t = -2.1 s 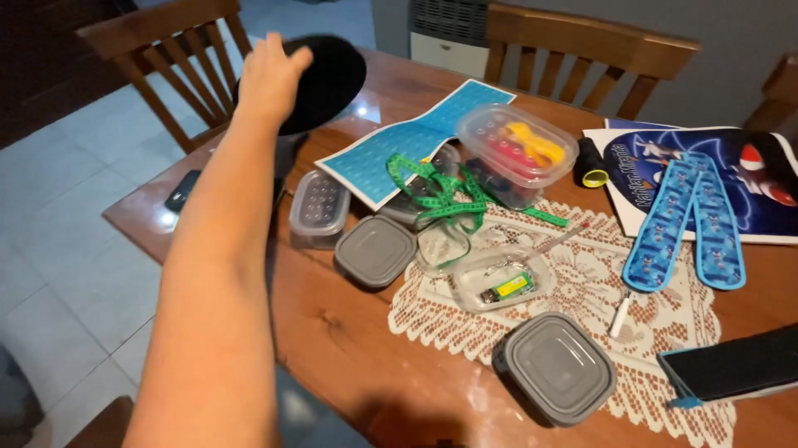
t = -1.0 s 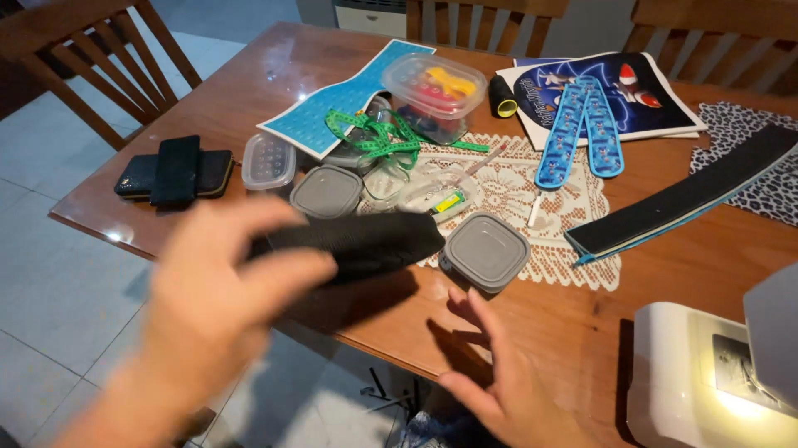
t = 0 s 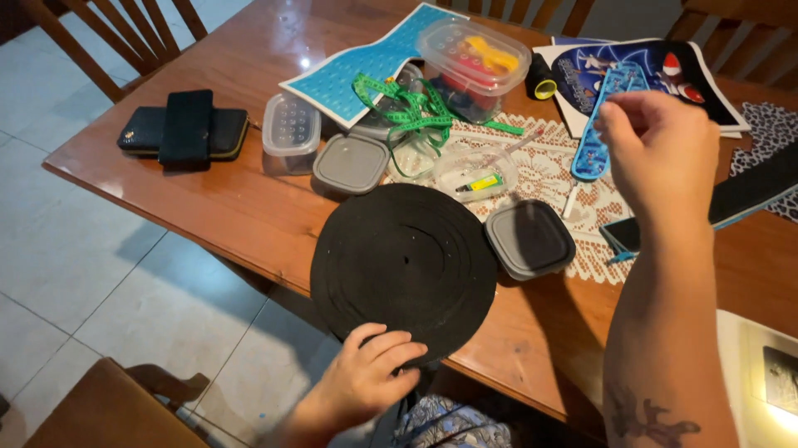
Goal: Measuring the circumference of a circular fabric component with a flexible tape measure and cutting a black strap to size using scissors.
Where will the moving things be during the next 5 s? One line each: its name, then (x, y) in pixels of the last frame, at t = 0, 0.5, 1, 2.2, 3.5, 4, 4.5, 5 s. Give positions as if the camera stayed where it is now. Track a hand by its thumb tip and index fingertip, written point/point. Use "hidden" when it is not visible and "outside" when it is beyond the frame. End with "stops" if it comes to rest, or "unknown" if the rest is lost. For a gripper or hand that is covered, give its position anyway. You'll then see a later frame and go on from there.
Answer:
roll of black strap: (404, 270) (404, 266) (404, 258) (406, 264) (407, 267) (423, 250) (411, 279) (411, 279)
green tape measure: (411, 115) (411, 115) (411, 115) (411, 115) (404, 118) (438, 113) (487, 276) (426, 295)
left hand: (408, 368)/(411, 379) (398, 370)/(391, 364) (385, 364)/(378, 361) (361, 399)/(363, 401) (392, 87)/(386, 82) (428, 144)/(431, 142) outside (295, 363)/(237, 347)
right hand: (605, 109)/(600, 107) (482, 112)/(482, 115) (400, 336)/(394, 329) (397, 367)/(389, 335) (383, 349)/(385, 337) (402, 345)/(386, 325) (519, 445)/(514, 408) (637, 351)/(639, 326)

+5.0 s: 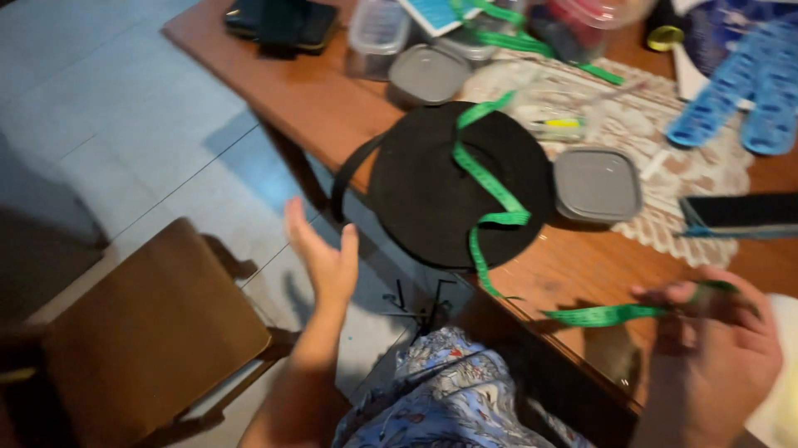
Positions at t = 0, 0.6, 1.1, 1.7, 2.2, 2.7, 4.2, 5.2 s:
green tape measure: (486, 184) (506, 181) (529, 199) (562, 150) (585, 143) (581, 147) (612, 139) (566, 135)
left hand: (352, 229)/(310, 201) (322, 169)/(327, 152) outside (525, 218)/(518, 260) (562, 258)/(584, 269) (597, 268)/(588, 278) (588, 241)/(579, 252) (533, 198)/(533, 197)
right hand: (688, 291)/(701, 271) (631, 305)/(622, 290) (661, 314)/(649, 302) (572, 256)/(569, 266) (581, 243)/(578, 255) (600, 216)/(601, 204) (678, 153)/(682, 167) (739, 162)/(792, 134)

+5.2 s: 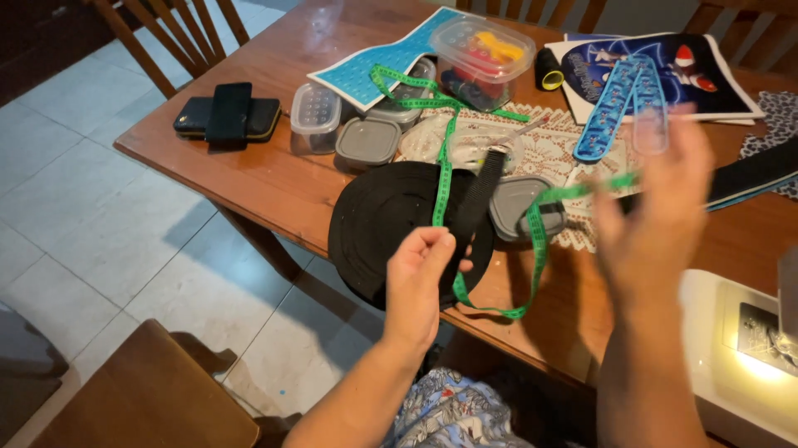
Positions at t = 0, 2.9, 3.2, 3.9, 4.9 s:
green tape measure: (444, 193) (463, 201) stops
black and red scissors: hidden hidden hidden (545, 353) (548, 373)
left hand: (449, 240)/(450, 239) (425, 192)/(442, 215) (469, 243)/(492, 268) (498, 296)/(500, 327) (471, 329)/(476, 315)

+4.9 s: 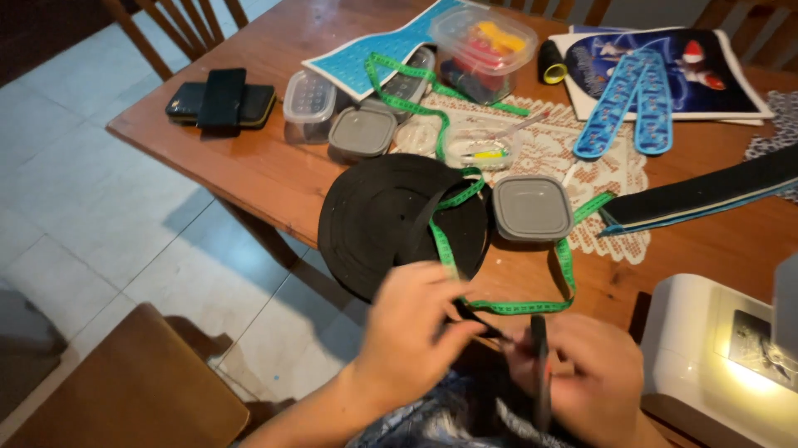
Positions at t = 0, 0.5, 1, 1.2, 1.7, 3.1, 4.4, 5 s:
green tape measure: (459, 197) (459, 197) (459, 197) (459, 197) (459, 197) (459, 197) (517, 240) hidden
black and red scissors: (541, 371) outside outside (478, 369) (463, 370) (567, 264) (588, 363) (539, 294)
left hand: (465, 325)/(471, 311) (410, 365)/(414, 356) (406, 363)/(423, 369) (389, 348)/(407, 357) (406, 344)/(425, 363) (293, 145)/(295, 159) (634, 83)/(635, 95) unknown
right hand: (510, 352)/(510, 346) outside outside (467, 433)/(478, 404) (475, 427)/(504, 414) (556, 311)/(572, 310) (590, 392)/(593, 359) (562, 337)/(577, 315)

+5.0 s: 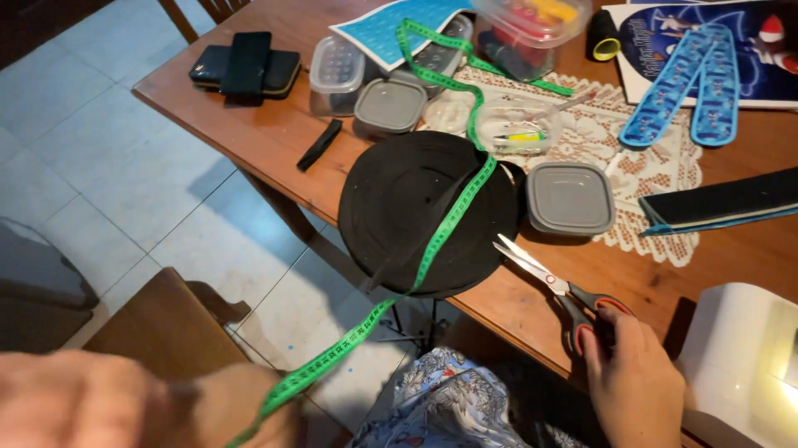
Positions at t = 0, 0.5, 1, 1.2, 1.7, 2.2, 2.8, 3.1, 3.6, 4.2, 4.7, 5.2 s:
green tape measure: hidden hidden (450, 216) (449, 201) (464, 165) (472, 160) (488, 165) (503, 169) (514, 167) (498, 164) (483, 165) (479, 152)
right hand: (585, 336)/(604, 315) (455, 329)/(459, 320) (393, 287)/(390, 284) (416, 332)/(403, 323) (514, 256)/(523, 246) (532, 270)/(530, 244) (629, 187)/(628, 177) outside outside outside (752, 82)/outside (577, 244)/(591, 208)

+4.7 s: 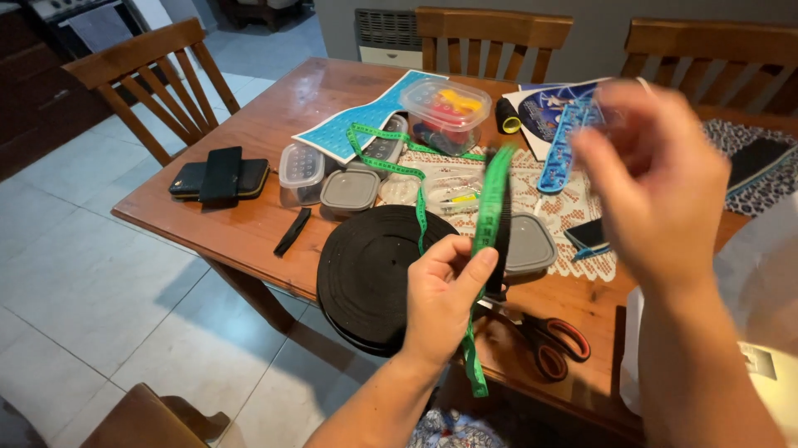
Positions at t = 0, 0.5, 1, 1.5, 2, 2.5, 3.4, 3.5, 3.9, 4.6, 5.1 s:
black and red scissors: (526, 325) (526, 325) (526, 325) (526, 325) (526, 325) (531, 328) (574, 360) (577, 357) (588, 359) (611, 291) (518, 324)
black strap piece: hidden hidden hidden hidden hidden hidden hidden hidden hidden (500, 232) (465, 93)
left hand: (493, 254)/(489, 268) (496, 265)/(477, 260) (387, 190)/(375, 196) (537, 294)/(540, 257) (491, 238)/(494, 238) (461, 214)/(466, 210) (497, 260)/(521, 275) (510, 274)/(535, 287) (546, 319)/(540, 341) (511, 203)/(539, 206) (467, 90)/(480, 97)
right hand: (572, 146)/(591, 120) (508, 273)/(510, 243) (524, 256)/(528, 245) (536, 283)/(550, 269) (540, 319)/(544, 314) (556, 361)/(568, 348) (621, 418)/(595, 444) (627, 415)/(589, 439) (625, 425)/(593, 438) (598, 353)/(572, 356) (550, 360)/(558, 330)

